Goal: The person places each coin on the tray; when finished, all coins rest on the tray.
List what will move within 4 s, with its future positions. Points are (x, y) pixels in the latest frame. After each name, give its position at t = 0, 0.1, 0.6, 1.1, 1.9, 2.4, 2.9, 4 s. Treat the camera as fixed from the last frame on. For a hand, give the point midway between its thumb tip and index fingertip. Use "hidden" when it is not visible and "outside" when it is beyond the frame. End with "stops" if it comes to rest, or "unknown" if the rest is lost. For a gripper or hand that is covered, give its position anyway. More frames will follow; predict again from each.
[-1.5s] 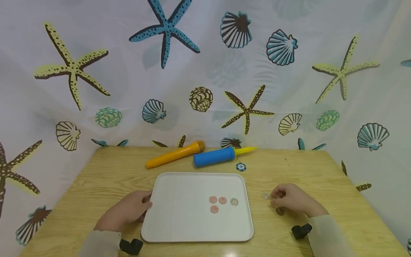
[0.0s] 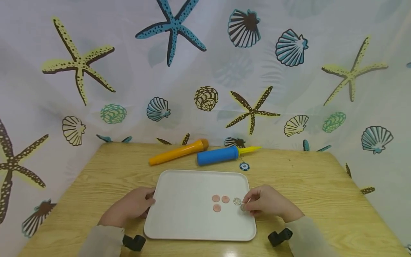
silver coin: (243, 208) (236, 207) (227, 209) stops
silver coin: (267, 198) (267, 198) (267, 198) (267, 197) (267, 197) hidden hidden (244, 207)
right hand: (229, 198) (222, 198) (212, 202) (230, 189) (250, 191) (250, 192) (251, 195) (229, 197)

